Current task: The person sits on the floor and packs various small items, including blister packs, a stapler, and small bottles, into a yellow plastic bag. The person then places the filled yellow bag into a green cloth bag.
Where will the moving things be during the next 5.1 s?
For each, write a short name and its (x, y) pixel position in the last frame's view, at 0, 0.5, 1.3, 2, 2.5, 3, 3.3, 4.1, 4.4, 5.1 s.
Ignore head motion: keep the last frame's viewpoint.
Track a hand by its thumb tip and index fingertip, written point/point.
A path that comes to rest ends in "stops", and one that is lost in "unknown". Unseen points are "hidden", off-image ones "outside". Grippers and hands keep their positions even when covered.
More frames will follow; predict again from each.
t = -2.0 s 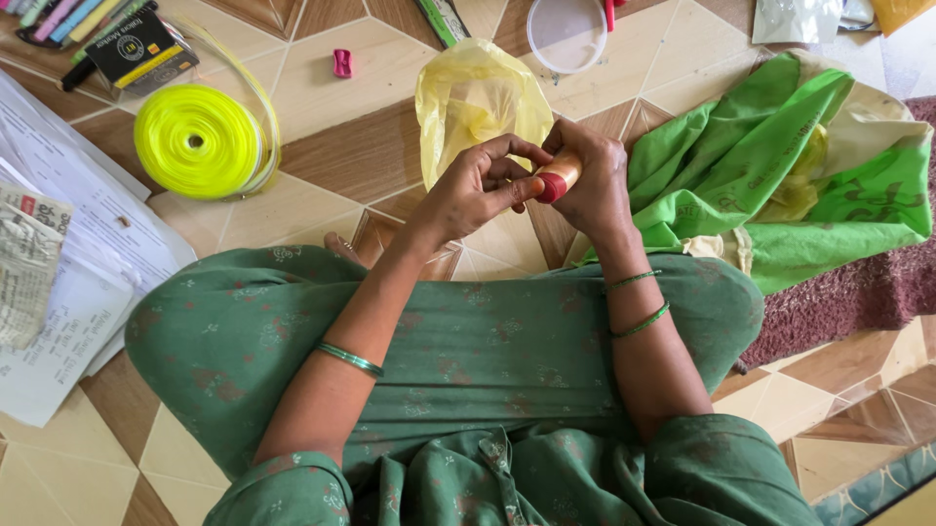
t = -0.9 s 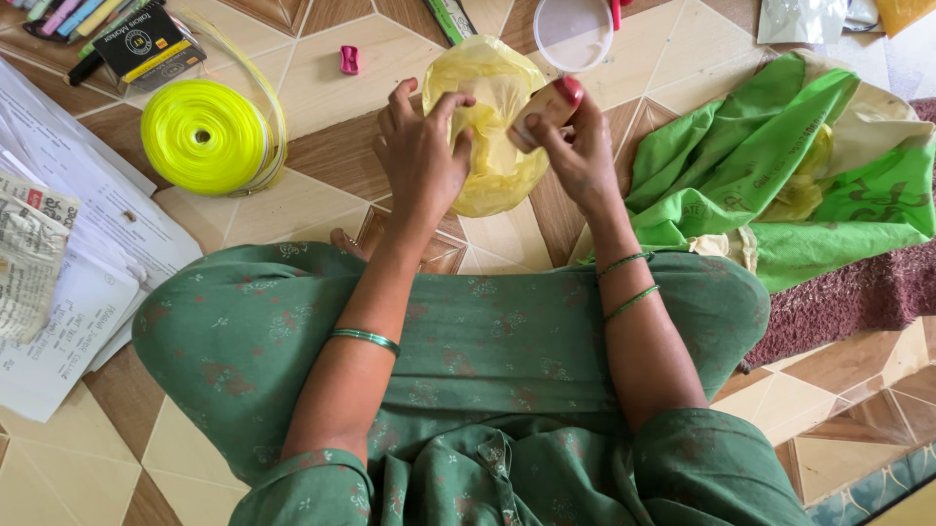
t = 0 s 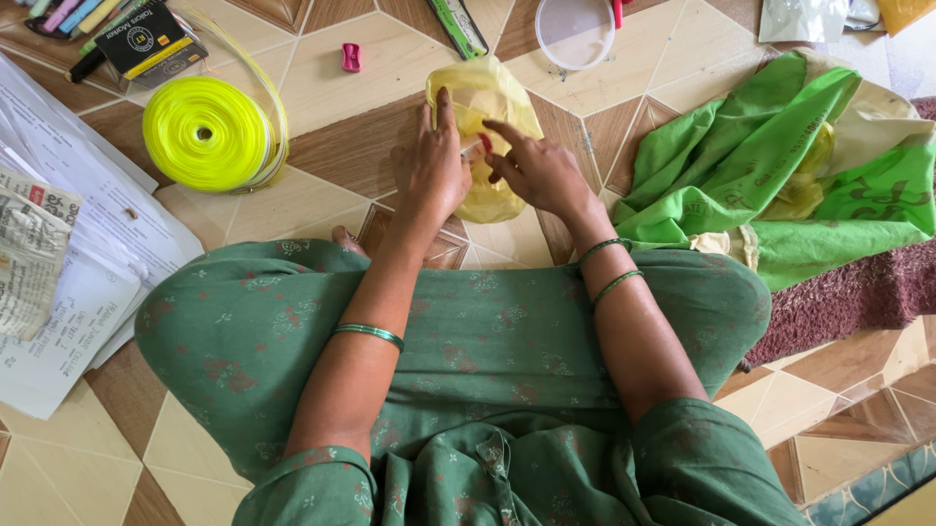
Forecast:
yellow plastic bag: (487, 134) (487, 132) (494, 139) (497, 137) (496, 136) (483, 131) (489, 132) (453, 139) (440, 149) (465, 145)
tiny bottle with bright red cap: hidden hidden hidden (633, 70) (576, 106) (503, 128) (487, 125) (460, 118) stops
left hand: (461, 165)/(437, 87) (467, 155)/(457, 79) (463, 144)/(454, 74) (455, 141)/(452, 77) (452, 138)/(451, 86) (456, 145)/(444, 91) (460, 150)/(453, 93) outside outside outside
right hand: (489, 156)/(485, 121) (520, 120)/(511, 99) (627, 37)/(629, 23) (615, 67)/(621, 60) (566, 131)/(561, 99) (490, 148)/(490, 117) (478, 137)/(479, 111) (477, 136)/(470, 117) (469, 148)/(460, 132) (496, 158)/(490, 141)

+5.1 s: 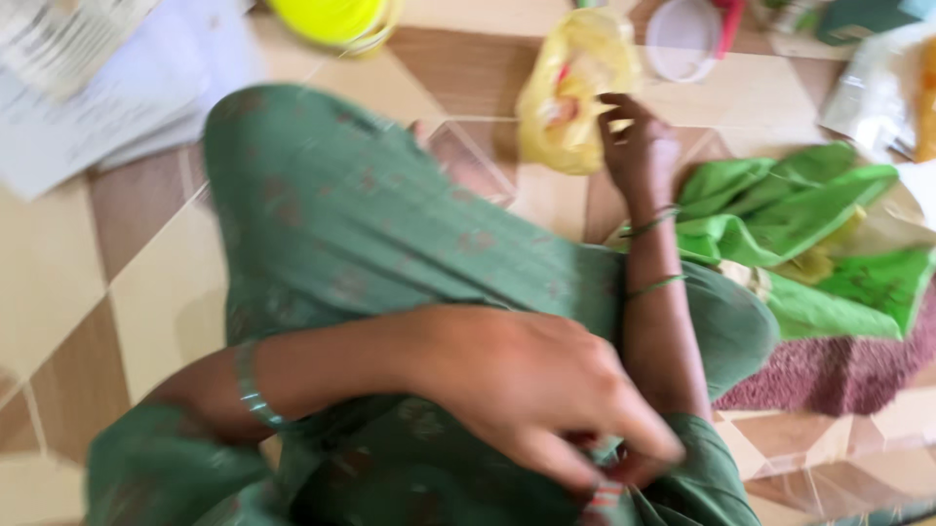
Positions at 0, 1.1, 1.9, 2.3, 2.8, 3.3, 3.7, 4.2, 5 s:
yellow plastic bag: (576, 94) (614, 103) (593, 93) (585, 92) (593, 94) (599, 97) (598, 114) (620, 122) (612, 125)
beige bottle with dark red cap: (559, 113) (559, 113) (559, 113) (559, 113) (559, 113) (559, 113) (559, 113) (583, 127) (579, 129)
white tube with pink ends: hidden hidden (654, 92) (584, 86) (582, 96) stops
left hand: (590, 506)/(612, 481) (589, 94)/(600, 54) (533, 83)/(569, 17) (544, 93)/(572, 23) (538, 99)/(571, 48) (532, 97)/(562, 26) (545, 90)/(562, 67) (553, 111)/(582, 87) (580, 118)/(595, 38)
right hand: (601, 118)/(602, 99) (789, 26)/(780, 32) (688, 114)/(709, 91) (617, 103)/(624, 68) (605, 117)/(610, 83) (582, 145)/(621, 65) (557, 168)/(565, 144) (614, 128)/(614, 107) (684, 102)/(695, 80)

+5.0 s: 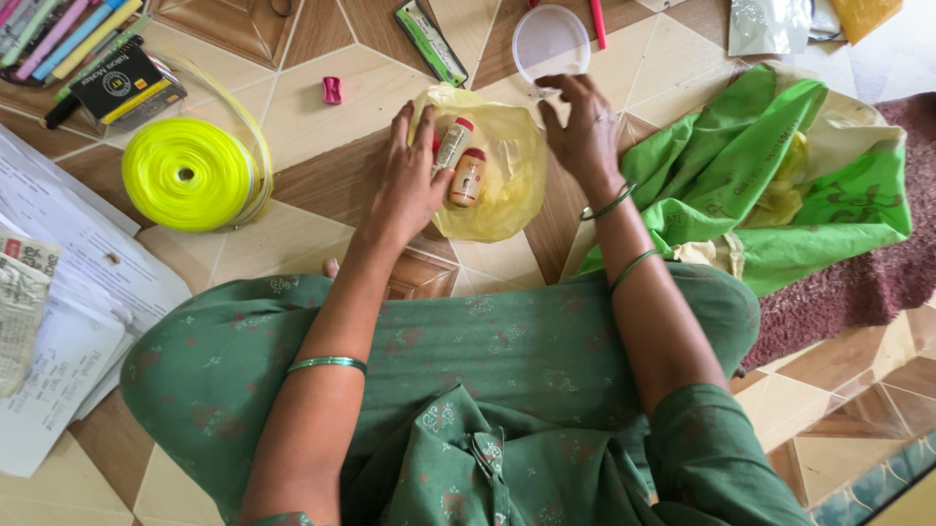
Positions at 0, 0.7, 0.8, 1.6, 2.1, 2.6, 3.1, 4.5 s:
yellow plastic bag: (483, 164) (484, 167) (485, 162) (495, 133) (488, 158) (470, 164) (458, 156) (479, 154)
bottle with blue cap: hidden hidden hidden hidden hidden (619, 103) (497, 132) (471, 153)
left hand: (451, 171)/(426, 100) (453, 168)/(432, 99) (453, 168)/(432, 100) (463, 142)/(444, 77) (454, 163)/(434, 95) (444, 181)/(410, 97) (416, 167)/(392, 82) (437, 189)/(419, 98)
right hand: (544, 109)/(544, 85) (599, 70)/(599, 50) (599, 67)/(601, 55) unknown

